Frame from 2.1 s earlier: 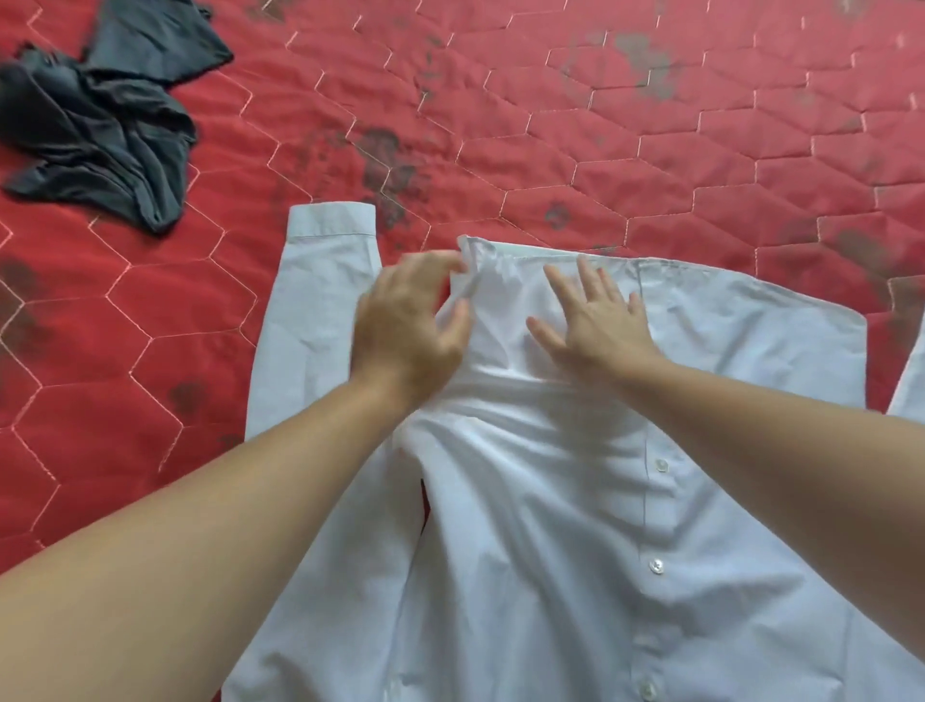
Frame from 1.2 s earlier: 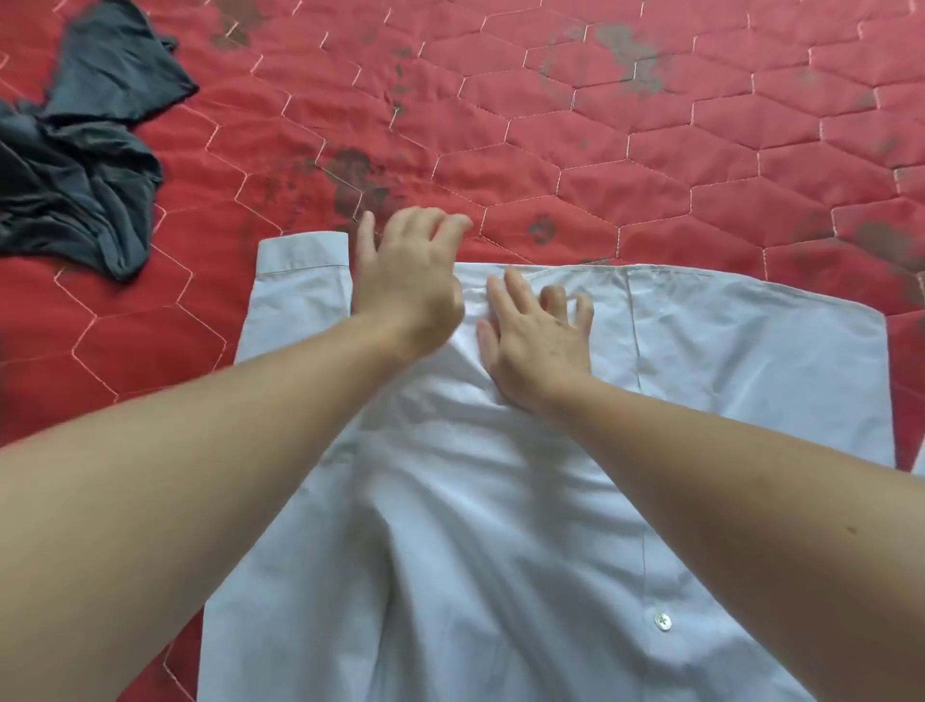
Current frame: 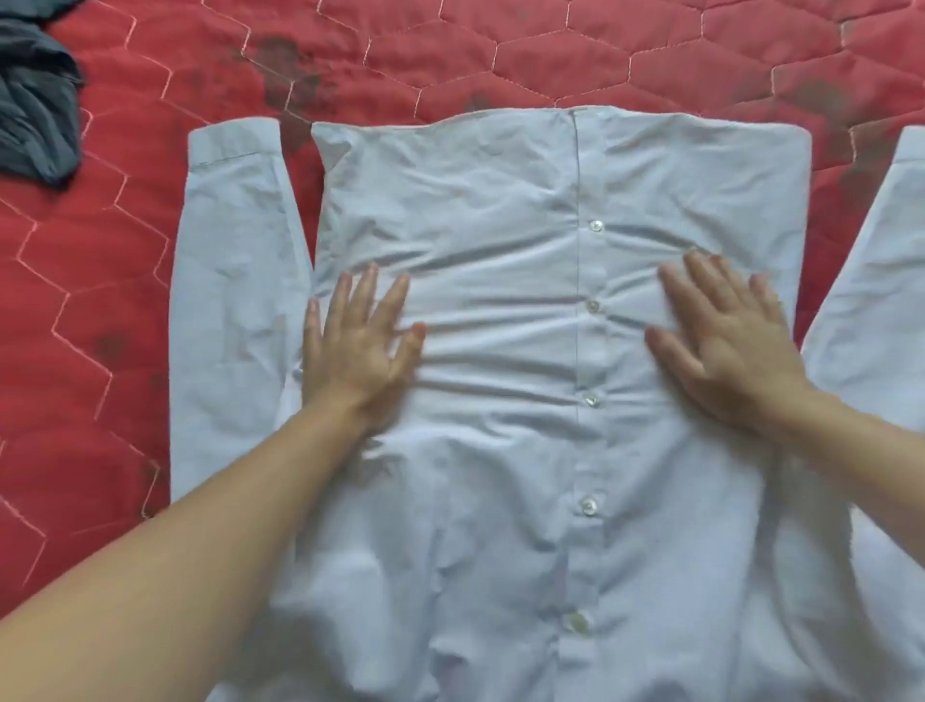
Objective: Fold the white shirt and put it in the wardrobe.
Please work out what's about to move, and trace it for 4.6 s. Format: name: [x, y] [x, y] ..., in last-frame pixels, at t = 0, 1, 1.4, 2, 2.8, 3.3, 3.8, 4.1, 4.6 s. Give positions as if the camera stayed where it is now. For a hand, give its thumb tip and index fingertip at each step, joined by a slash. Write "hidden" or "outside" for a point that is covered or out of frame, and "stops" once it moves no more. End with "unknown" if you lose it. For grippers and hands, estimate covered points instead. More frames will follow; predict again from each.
white button-up shirt: [549, 434] outside outside [585, 681] [681, 669] [657, 700] [588, 630] [584, 611] [579, 629]
left hand: [414, 329]/[398, 277] outside outside outside outside outside outside outside outside
right hand: [656, 326]/[671, 267] outside outside outside outside [808, 409]/[772, 405] [790, 332]/[781, 305] [753, 347]/[750, 324] [703, 508]/[685, 429]

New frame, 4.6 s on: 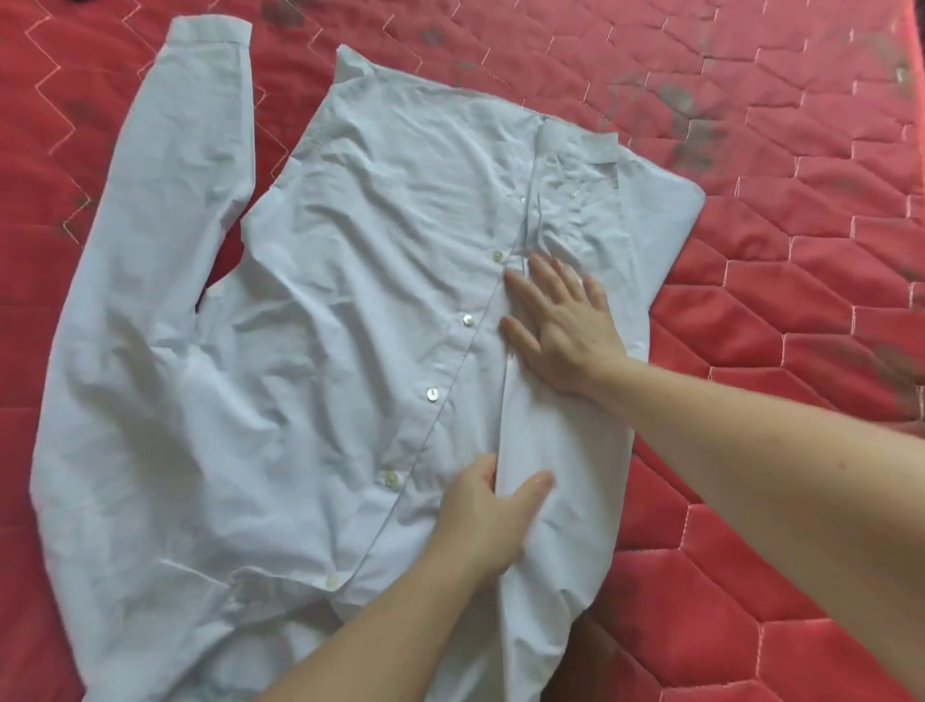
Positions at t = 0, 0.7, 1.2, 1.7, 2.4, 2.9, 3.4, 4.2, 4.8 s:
white button-up shirt: [390, 376] [386, 406] [386, 425] [409, 400] [429, 374] [350, 351] [267, 314] [291, 319] [387, 309]
left hand: [546, 468]/[530, 476] [546, 644]/[509, 661] outside/[549, 582] [597, 396]/[574, 326] [487, 298]/[482, 236] [143, 232]/[134, 182] [115, 235]/[119, 246] [218, 241]/[239, 191] [291, 306]/[340, 222]
right hand: [508, 316]/[514, 268] [591, 468]/[620, 476] [544, 488]/[556, 422] [567, 301]/[574, 255] [549, 222]/[570, 175] [240, 212]/[252, 190] [95, 190]/[117, 201] [172, 135]/[222, 176] [343, 12]/[313, 9]

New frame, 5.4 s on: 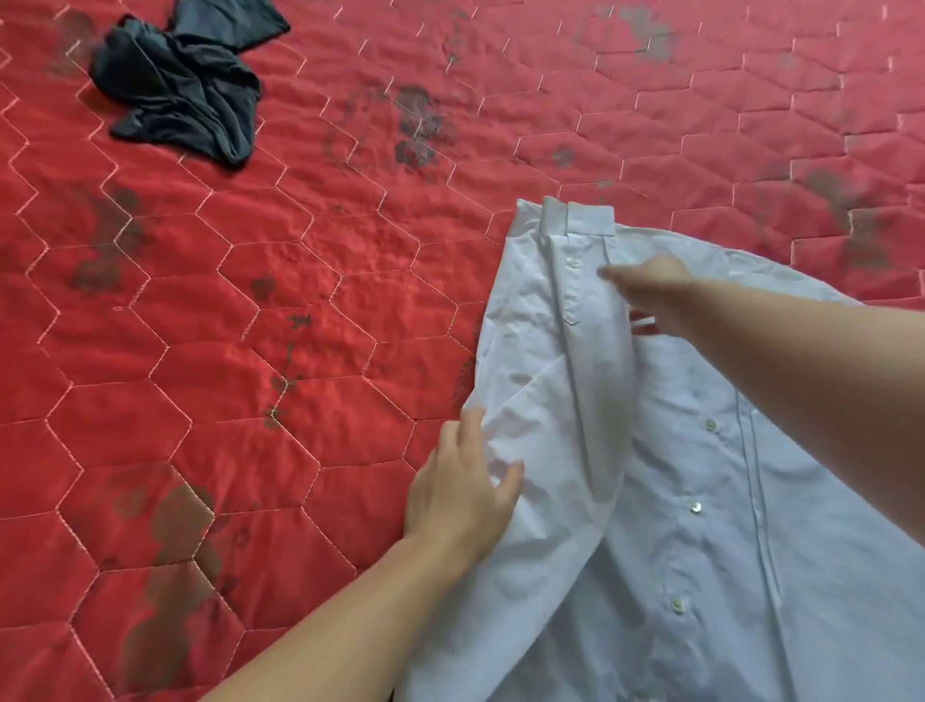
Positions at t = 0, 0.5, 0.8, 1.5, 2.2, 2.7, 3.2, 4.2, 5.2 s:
white button-up shirt: [650, 514] [645, 494] [643, 492] [652, 527] [651, 625] [609, 696] [592, 677] outside outside
left hand: [517, 454]/[488, 406] [425, 456]/[402, 508] [442, 471]/[397, 523] [436, 512]/[393, 489] [376, 551]/[382, 509] [343, 526]/[370, 517] [330, 529]/[351, 482] outside outside
right hand: [600, 276]/[615, 293] [619, 291]/[628, 280] [523, 312]/[540, 271] [487, 407]/[502, 350] [457, 638]/[497, 646] outside outside outside outside

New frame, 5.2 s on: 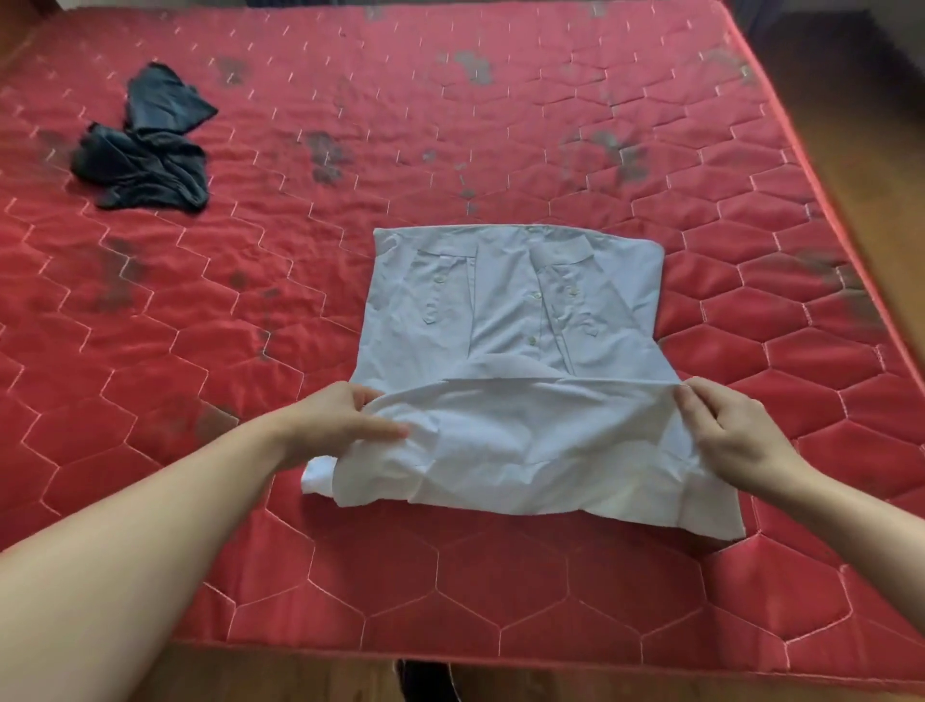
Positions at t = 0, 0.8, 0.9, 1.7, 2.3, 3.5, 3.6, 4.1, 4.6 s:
white button-up shirt: [520, 384] [514, 312] [515, 308] [514, 335] [505, 330] [513, 331] [516, 329] [506, 316] [467, 311]
left hand: [410, 432]/[408, 430] [413, 230]/[426, 224] [420, 224]/[431, 213] [452, 266]/[439, 245] [512, 358]/[515, 327] [641, 457]/[634, 406] [648, 445]/[638, 396] [595, 361]/[603, 374] [490, 347]/[504, 353]
right hand: [678, 389]/[695, 424] [623, 224]/[628, 245] [618, 218]/[621, 238] [564, 279]/[579, 262] [516, 346]/[523, 319] [665, 399]/[669, 416] [652, 397]/[663, 407] [622, 339]/[625, 338] [501, 340]/[514, 324]

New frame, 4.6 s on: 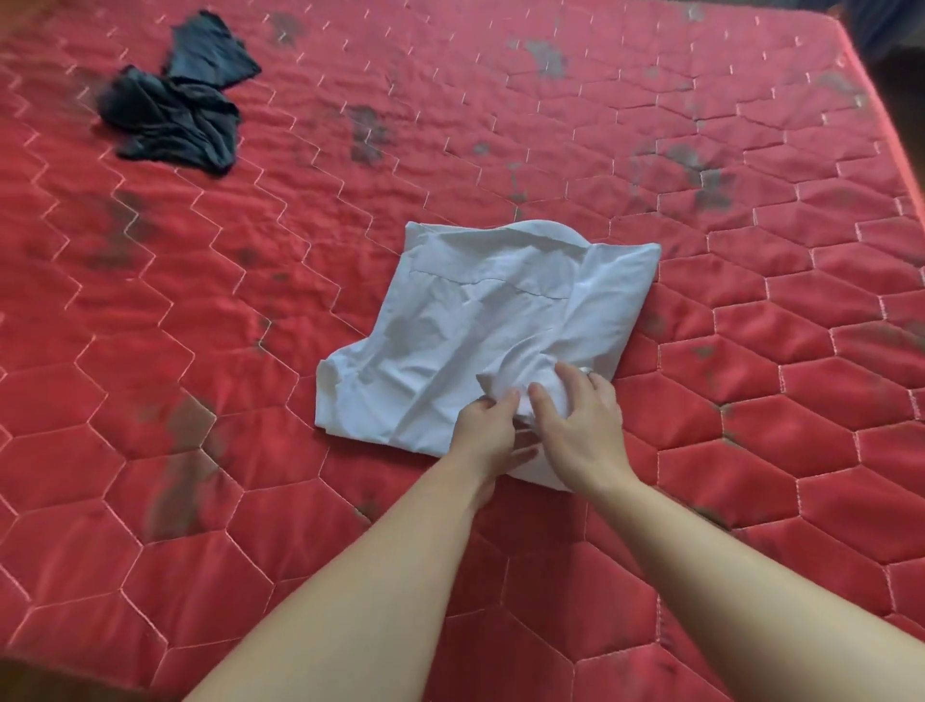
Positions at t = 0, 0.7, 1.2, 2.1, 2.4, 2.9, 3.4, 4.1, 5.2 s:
white button-up shirt: [499, 340] [488, 330] [431, 337] [440, 324] [441, 322] [449, 327] [446, 315] [462, 326] [460, 327]
left hand: [519, 388]/[536, 398] [575, 404]/[611, 364] [400, 398]/[381, 413] [349, 354]/[336, 385] [394, 351]/[370, 392] [367, 354]/[323, 334] [364, 338]/[348, 369] [359, 353]/[365, 353] [419, 364]/[413, 335]
right hand: [535, 384]/[552, 363] [646, 256]/[643, 286] [428, 266]/[430, 281] [372, 277]/[359, 288] [358, 254]/[415, 256] [364, 263]/[395, 269] [357, 317]/[370, 323] [417, 291]/[407, 274] [416, 281]/[410, 255]

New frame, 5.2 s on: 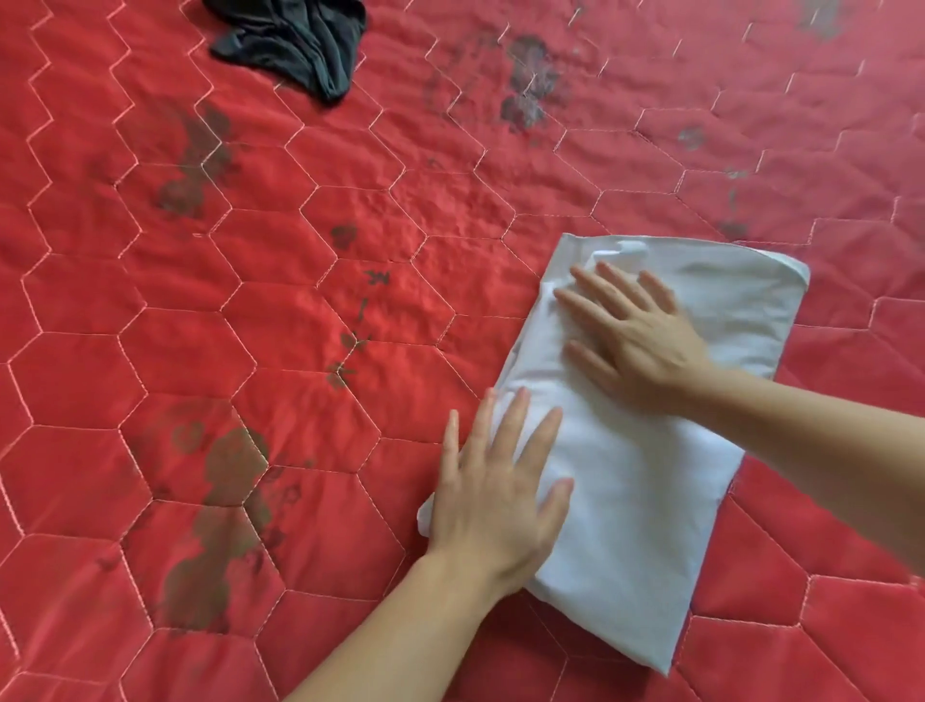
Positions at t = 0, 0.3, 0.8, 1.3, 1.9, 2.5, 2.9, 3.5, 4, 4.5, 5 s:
white button-up shirt: [622, 434] [629, 431] [627, 429] [633, 464] [699, 672] [643, 633] [628, 625] [615, 598] [615, 604] [645, 633] hidden
left hand: [554, 481]/[547, 422] [551, 483]/[530, 409] [506, 484]/[480, 427] [462, 482]/[488, 418] outside/[557, 677] [530, 527]/[541, 537] [521, 505]/[507, 507] [624, 586]/[602, 504] [651, 698]/[631, 583] outside/[666, 631] unknown
right hand: [569, 342]/[563, 290] [579, 285]/[594, 237] [703, 623]/[643, 530] [712, 630]/[665, 588] outside [745, 579]/[750, 618] [731, 539]/[766, 629] [656, 583]/[673, 503] [721, 666]/[774, 609] [729, 694]/[695, 656] unknown

